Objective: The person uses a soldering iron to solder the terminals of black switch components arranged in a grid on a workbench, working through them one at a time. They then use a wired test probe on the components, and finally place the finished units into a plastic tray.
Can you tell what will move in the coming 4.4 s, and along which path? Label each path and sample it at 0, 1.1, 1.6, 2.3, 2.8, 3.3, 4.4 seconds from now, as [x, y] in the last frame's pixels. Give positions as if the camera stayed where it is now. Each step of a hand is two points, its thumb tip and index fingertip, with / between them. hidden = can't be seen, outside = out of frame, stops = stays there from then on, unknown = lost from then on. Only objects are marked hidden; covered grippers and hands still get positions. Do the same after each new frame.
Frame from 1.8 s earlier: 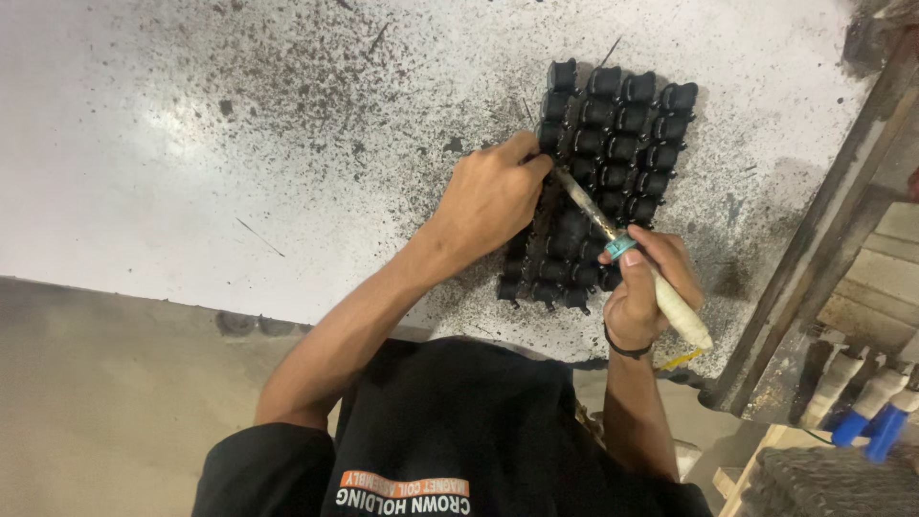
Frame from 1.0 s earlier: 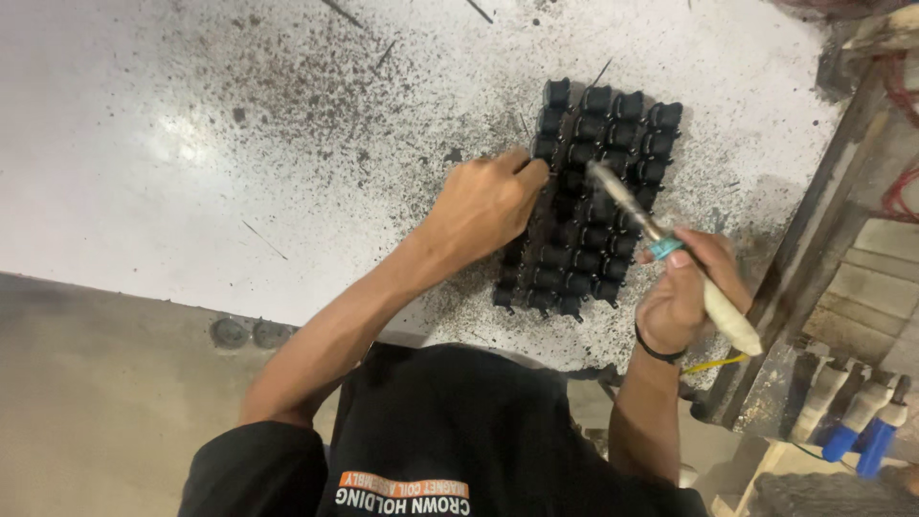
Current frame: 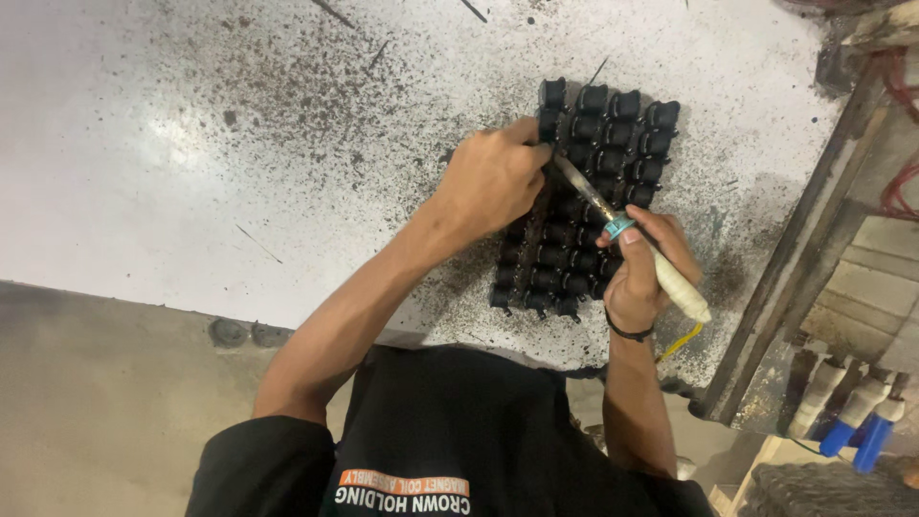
soldering iron with teal collar and yellow cord: [630, 238] [627, 241] [640, 232] [658, 218] [642, 207] [646, 200] [646, 201]
thin piece of solder wire: [553, 149] hidden hidden [563, 101] [561, 114] hidden hidden
left hand: [530, 167]/[538, 157] [533, 155]/[539, 149] [545, 58]/[598, 31] [534, 116]/[546, 101] [540, 134]/[548, 122] [550, 126]/[549, 121] [538, 120]/[547, 113]
right hand: [633, 230]/[632, 211] [624, 236]/[627, 216] [635, 226]/[637, 209] [662, 208]/[667, 186] [641, 197]/[645, 180] [652, 190]/[647, 173] [642, 192]/[644, 173]

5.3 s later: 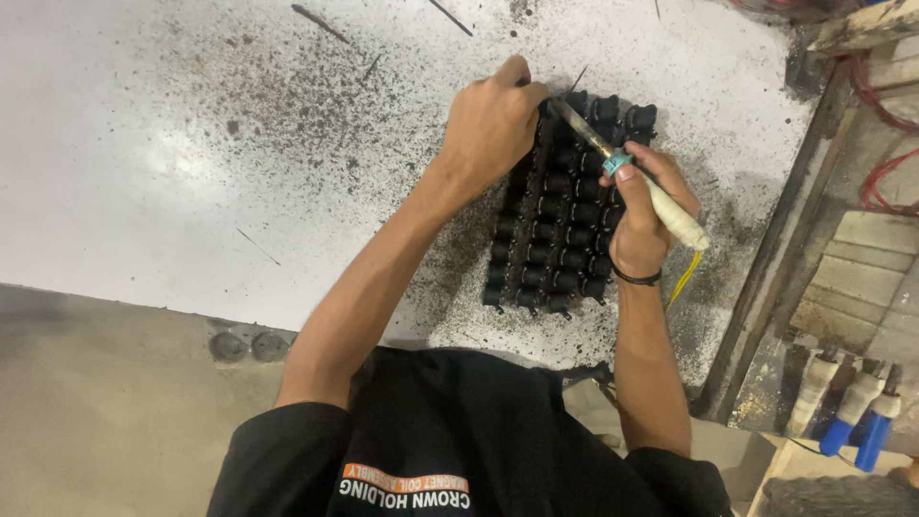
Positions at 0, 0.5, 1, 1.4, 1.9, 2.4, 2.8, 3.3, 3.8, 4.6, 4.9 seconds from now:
soldering iron with teal collar and yellow cord: [629, 174] [633, 171] [639, 174] [635, 173] [666, 181] [660, 186] [671, 176] [664, 182] [670, 180] [650, 213] [651, 211]
left hand: [527, 100]/[537, 95] [538, 104]/[541, 101] [535, 97]/[543, 98] [532, 99]/[540, 90] [612, 30]/[640, 1] [563, 111]/[581, 97] [572, 101]/[575, 100] [565, 109]/[576, 102] [565, 106]/[568, 105] [561, 134]/[565, 130] [564, 135]/[567, 130]
right hand: [625, 168]/[629, 147] [636, 165]/[632, 147] [641, 165]/[638, 146] [629, 166]/[632, 146] [668, 176]/[671, 157] [658, 177]/[661, 158] [672, 168]/[667, 150] [670, 172]/[666, 156] [673, 173]/[672, 156] [646, 207]/[651, 186] [648, 203]/[650, 184]

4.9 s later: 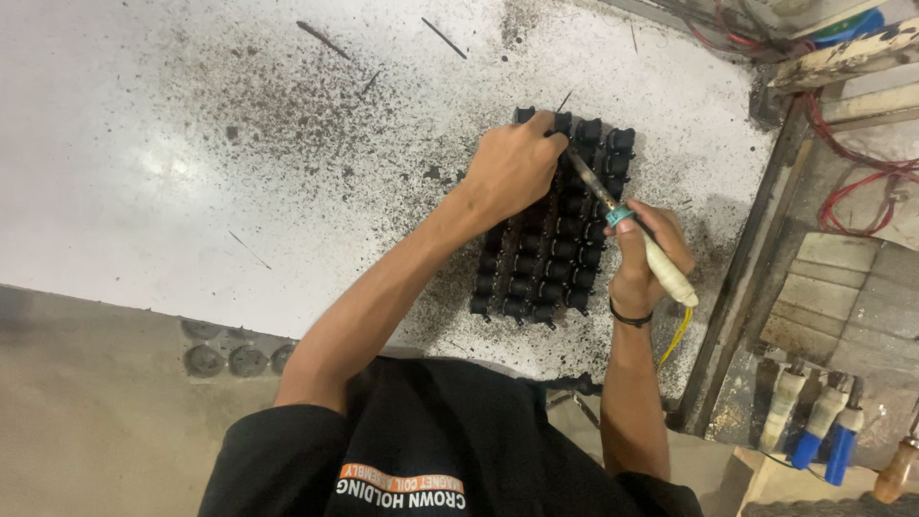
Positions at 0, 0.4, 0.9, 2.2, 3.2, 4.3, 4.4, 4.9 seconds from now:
soldering iron with teal collar and yellow cord: [630, 227] [642, 219] [639, 223] [628, 252] [635, 244] [665, 248] [636, 267] [622, 274]
left hand: [549, 154]/[552, 149] [551, 152]/[553, 152] [548, 157]/[555, 152] [536, 175]/[550, 164] [540, 178]/[548, 175] [541, 174]/[540, 162] [532, 188]/[535, 170] [540, 208]/[543, 199]
right hand: [627, 219]/[629, 201] [650, 210]/[643, 194] [645, 215]/[641, 200] [628, 247]/[632, 230] [640, 240]/[636, 221] [665, 243]/[663, 226] [642, 267]/[646, 252] [619, 269]/[622, 252]

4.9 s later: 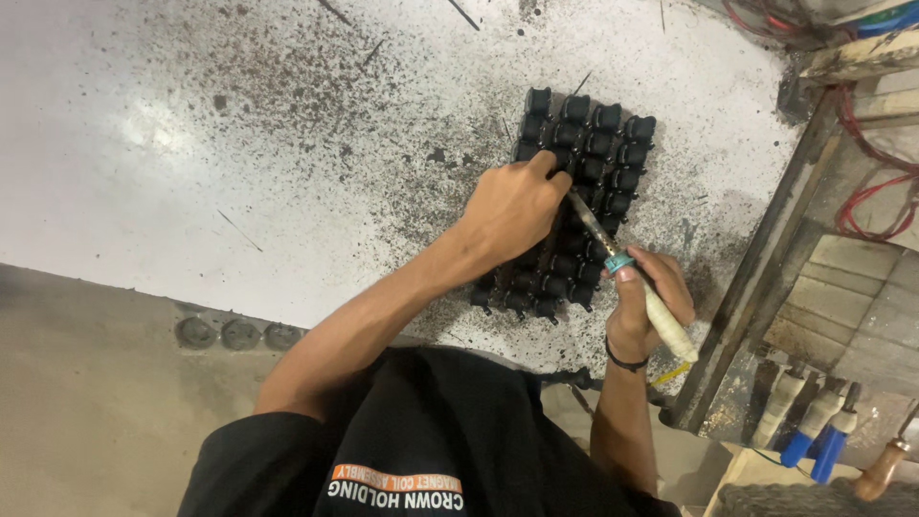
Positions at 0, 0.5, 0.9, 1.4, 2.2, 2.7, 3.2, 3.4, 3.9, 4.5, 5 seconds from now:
soldering iron with teal collar and yellow cord: [630, 274] [643, 262] [637, 267] [636, 268] [739, 442] [748, 419] [752, 403] stops
soldering iron with all-cream handle: [778, 405] [778, 405] [778, 405] [778, 405] [778, 405] [778, 405] [747, 419] [695, 449] [653, 314] [611, 299] [599, 294]
thin piece of solder wire: hidden hidden hidden hidden hidden [588, 424] [592, 429] [613, 433] [639, 353] [541, 211] [540, 215]
left hand: [547, 198]/[551, 188] [543, 200]/[548, 193] [542, 194]/[548, 190] [546, 194]/[551, 187] [588, 366]/[631, 360] [564, 416]/[585, 416] [576, 425]/[593, 422] [604, 428]/[614, 429] [631, 360]/[644, 358] [502, 220]/[532, 199] [518, 225]/[534, 213]
right hand: [626, 267]/[630, 248] [650, 257]/[643, 238] [641, 264]/[641, 246] [637, 267]/[639, 248] [750, 456]/[748, 436] [695, 409]/[710, 390] [725, 423]/[743, 429] [664, 469]/[678, 463] [526, 406]/[564, 390] [615, 310]/[618, 286] [604, 300]/[604, 282]

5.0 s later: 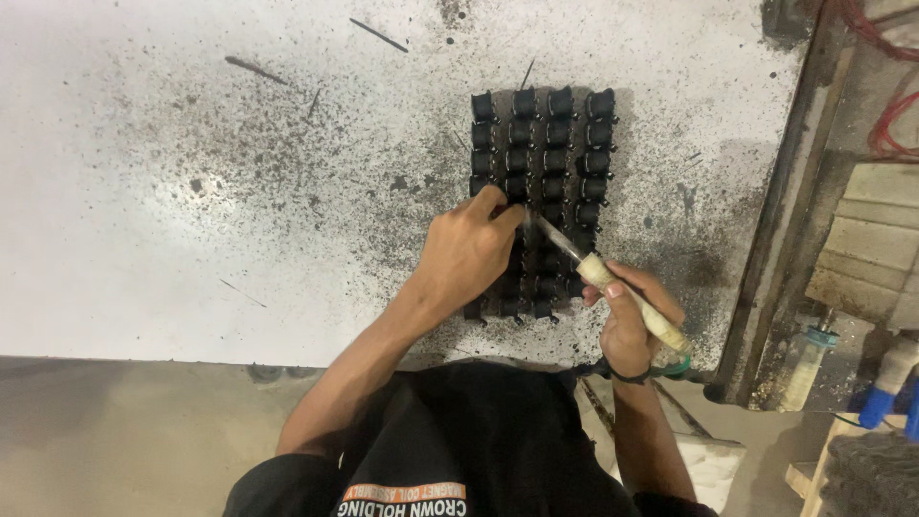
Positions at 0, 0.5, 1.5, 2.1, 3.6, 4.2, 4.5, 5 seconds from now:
soldering iron with all-cream handle: [605, 280] [617, 275] [644, 291] [609, 299] [610, 329] [609, 326] [604, 334] [604, 335]
thin piece of solder wire: [527, 211] hidden hidden [532, 238] [520, 262] [523, 261] [525, 261] [524, 271]
left hand: [507, 225]/[519, 211] [514, 229]/[518, 214] [504, 228]/[507, 218] [513, 257]/[519, 235] [495, 280]/[511, 258] [511, 284]/[517, 261] [504, 278]/[515, 256] [509, 279]/[519, 254]
right hand: [616, 283]/[612, 264] [629, 278]/[622, 260] [658, 298]/[652, 279] [625, 304]/[616, 285] [622, 339]/[618, 318] [624, 331]/[616, 312] [619, 341]/[616, 318] [618, 339]/[614, 317]

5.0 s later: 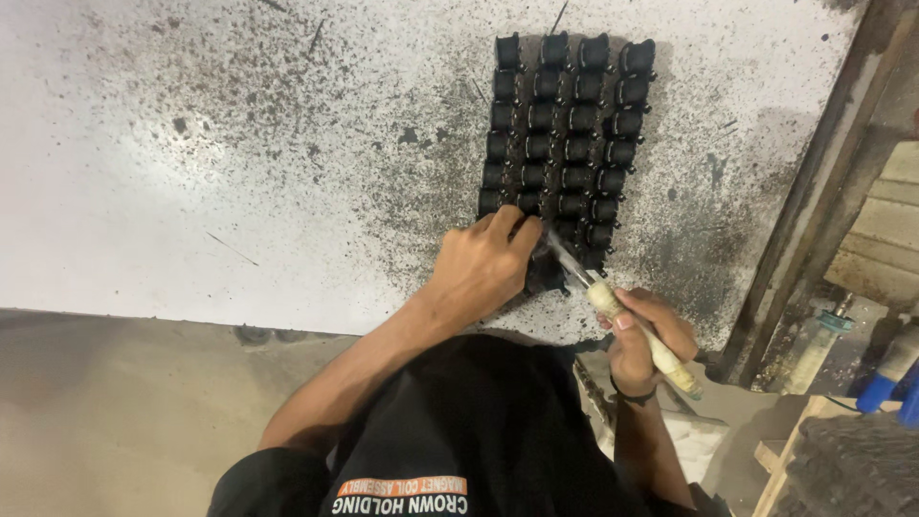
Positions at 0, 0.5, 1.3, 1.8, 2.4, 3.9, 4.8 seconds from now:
soldering iron with all-cream handle: [616, 312] [613, 331] [615, 334] [611, 334] [608, 362] [603, 361] [638, 356]
thin piece of solder wire: [535, 242] [533, 253] hidden hidden [525, 285] hidden [553, 282]
left hand: [518, 250]/[531, 223] [506, 277]/[523, 249] [504, 282]/[515, 259] [507, 278]/[523, 251] [497, 306]/[518, 278] [499, 300]/[517, 276] [523, 311]/[544, 280]
right hand: [628, 316]/[624, 294] [625, 343]/[622, 321] [625, 343]/[622, 321] [622, 342]/[620, 320] [622, 374]/[623, 348] [618, 368]/[615, 346] [656, 364]/[649, 344]

